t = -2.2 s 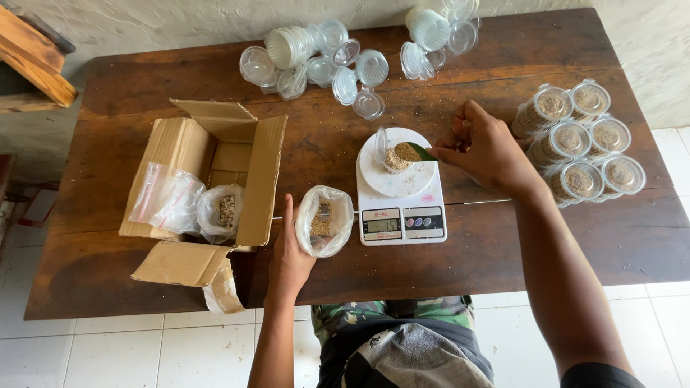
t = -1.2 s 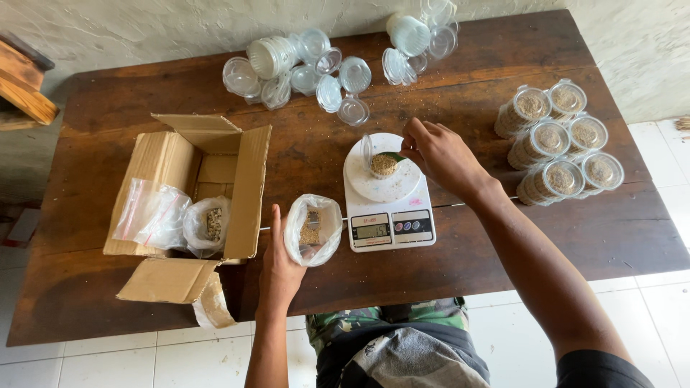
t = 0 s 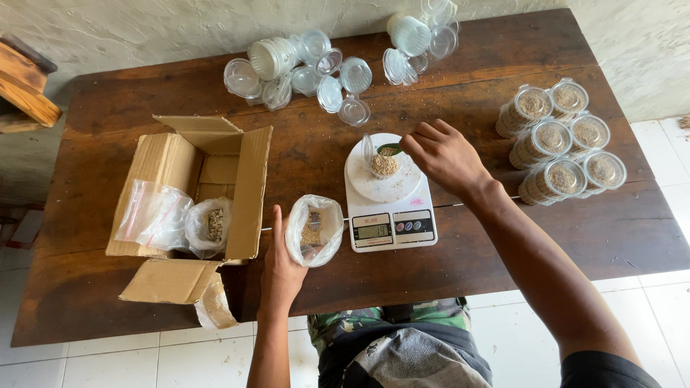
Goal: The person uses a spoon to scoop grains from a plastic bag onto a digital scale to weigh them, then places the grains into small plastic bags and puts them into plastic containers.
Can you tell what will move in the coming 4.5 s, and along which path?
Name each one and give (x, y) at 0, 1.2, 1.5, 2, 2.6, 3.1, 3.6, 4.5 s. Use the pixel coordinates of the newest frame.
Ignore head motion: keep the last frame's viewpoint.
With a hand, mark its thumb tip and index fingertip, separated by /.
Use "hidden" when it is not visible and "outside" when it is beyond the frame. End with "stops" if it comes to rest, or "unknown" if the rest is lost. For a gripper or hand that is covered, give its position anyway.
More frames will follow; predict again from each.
green plastic spoon: (396, 149) (403, 139) (372, 166) (323, 218) (319, 214) (329, 219) (321, 212) (322, 220)
left hand: (318, 251)/(273, 208) (317, 253)/(272, 208) (314, 253)/(282, 207) (314, 252)/(292, 207) (319, 248)/(301, 204) (312, 248)/(297, 200) (311, 246)/(300, 200) (304, 239)/(288, 196)
right hand: (402, 141)/(413, 151) (411, 136)/(428, 148) (391, 166)/(413, 185) (332, 214)/(344, 223) (321, 219)/(331, 223) (333, 223)/(345, 225) (324, 213)/(336, 219) (330, 216)/(328, 207)

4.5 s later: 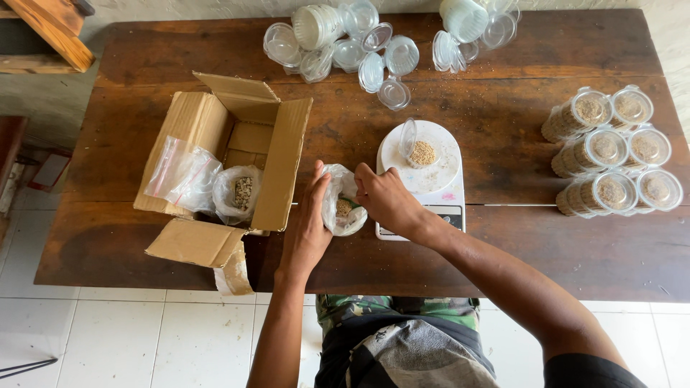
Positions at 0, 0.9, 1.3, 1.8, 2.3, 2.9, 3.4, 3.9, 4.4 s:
green plastic spoon: (353, 202) (358, 196) (361, 198) (364, 195) (380, 182) (449, 142) (454, 146) (442, 152) (445, 147)
left hand: (334, 218)/(327, 172) (351, 227)/(319, 175) (358, 229)/(321, 176) (358, 229)/(321, 176) (358, 232)/(322, 177) (358, 231)/(322, 175) (365, 234)/(323, 177) stops
right hand: (361, 199)/(361, 189) (369, 192)/(374, 176) (375, 193)/(379, 178) (376, 192)/(384, 174) (392, 180)/(405, 158) (461, 143)/(486, 117) (469, 146)/(487, 125) (450, 151)/(461, 137) (453, 151)/(465, 142)

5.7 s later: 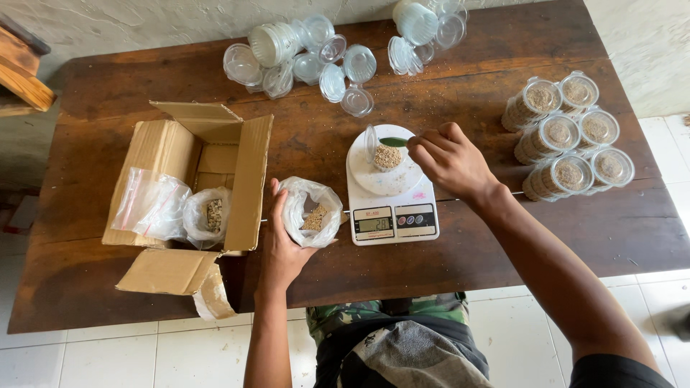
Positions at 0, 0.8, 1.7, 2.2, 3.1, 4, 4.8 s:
green plastic spoon: (402, 142) (406, 141) (408, 143) (365, 182) (327, 201) (344, 206) (319, 199)
left hand: (336, 242)/(285, 190) (337, 244)/(286, 191) (335, 241)/(286, 192) (325, 237)/(296, 196) (328, 250)/(300, 221) (310, 229)/(309, 201) (317, 227)/(296, 204)
right hand: (413, 142)/(420, 157) (418, 138)/(427, 154) (421, 146)/(451, 155) (376, 183)/(401, 195) (332, 201)/(342, 201) (355, 209)/(360, 205) (325, 213)/(333, 222)

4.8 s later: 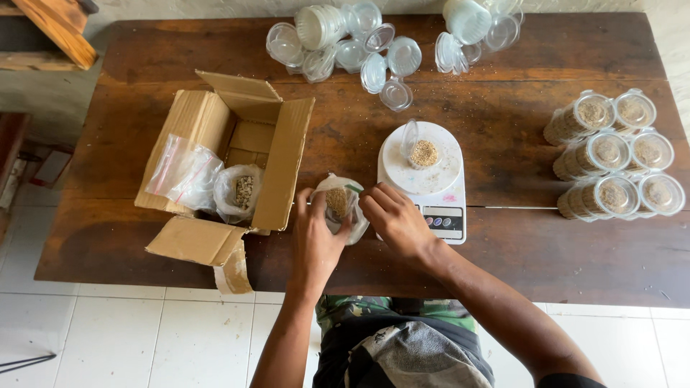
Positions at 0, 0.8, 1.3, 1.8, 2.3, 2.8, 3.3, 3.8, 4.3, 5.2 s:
green plastic spoon: (356, 190) (345, 190) (344, 194) (350, 191) (347, 195) (349, 206) (339, 198) (345, 202) (352, 206) (381, 198)
left hand: (348, 217)/(329, 191) (339, 216)/(323, 178) (328, 221)/(339, 206) (339, 216)/(328, 180) (347, 227)/(329, 185) (350, 231)/(332, 186) (347, 230)/(326, 185) (353, 228)/(334, 184) (355, 229)/(339, 188) (358, 219)/(337, 186)
right hand: (360, 204)/(367, 214) (355, 195)/(357, 204) (362, 196)/(355, 196) (369, 205)/(356, 203) (361, 200)/(360, 208) (363, 211)/(368, 222) (347, 203)/(353, 212) (353, 214)/(357, 217) (365, 220)/(366, 223) (397, 213)/(397, 220)

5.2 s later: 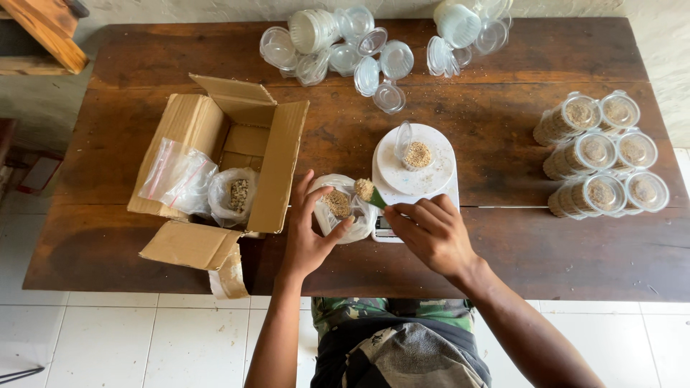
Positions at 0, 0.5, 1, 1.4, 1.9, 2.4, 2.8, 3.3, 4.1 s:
green plastic spoon: (376, 199) (452, 158) (439, 157) (439, 155) (446, 151) (449, 149) (458, 153) (367, 212) (342, 207)
left hand: (353, 221)/(332, 189) (352, 220)/(334, 187) (350, 221)/(333, 188) (349, 220)/(334, 188) (350, 221)/(334, 189) (350, 222)/(334, 189) (351, 222)/(334, 188) (359, 235)/(333, 186) (358, 239)/(328, 185)
right hand: (393, 214)/(392, 221) (463, 174)/(466, 186) (450, 169)/(449, 174) (453, 168)/(451, 174) (457, 165)/(455, 169) (458, 163)/(456, 170) (463, 169)/(465, 167) (375, 222)/(376, 225) (351, 206)/(351, 208)

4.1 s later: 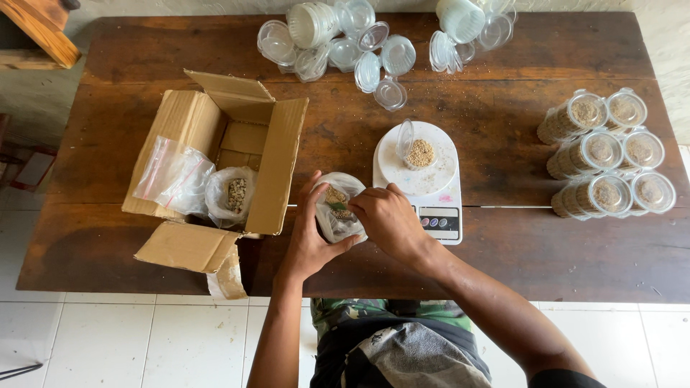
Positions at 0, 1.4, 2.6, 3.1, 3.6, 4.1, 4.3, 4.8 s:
green plastic spoon: (343, 206) (336, 199) (341, 204) (344, 205) (363, 203) (436, 177) (455, 168) (446, 160)
right hand: (352, 206)/(352, 207) (344, 216)/(346, 214) (350, 225)/(354, 222) (360, 223)/(358, 224) (377, 219)/(378, 226) (447, 197)/(447, 204) (463, 188)/(465, 194) (458, 177)/(457, 178)

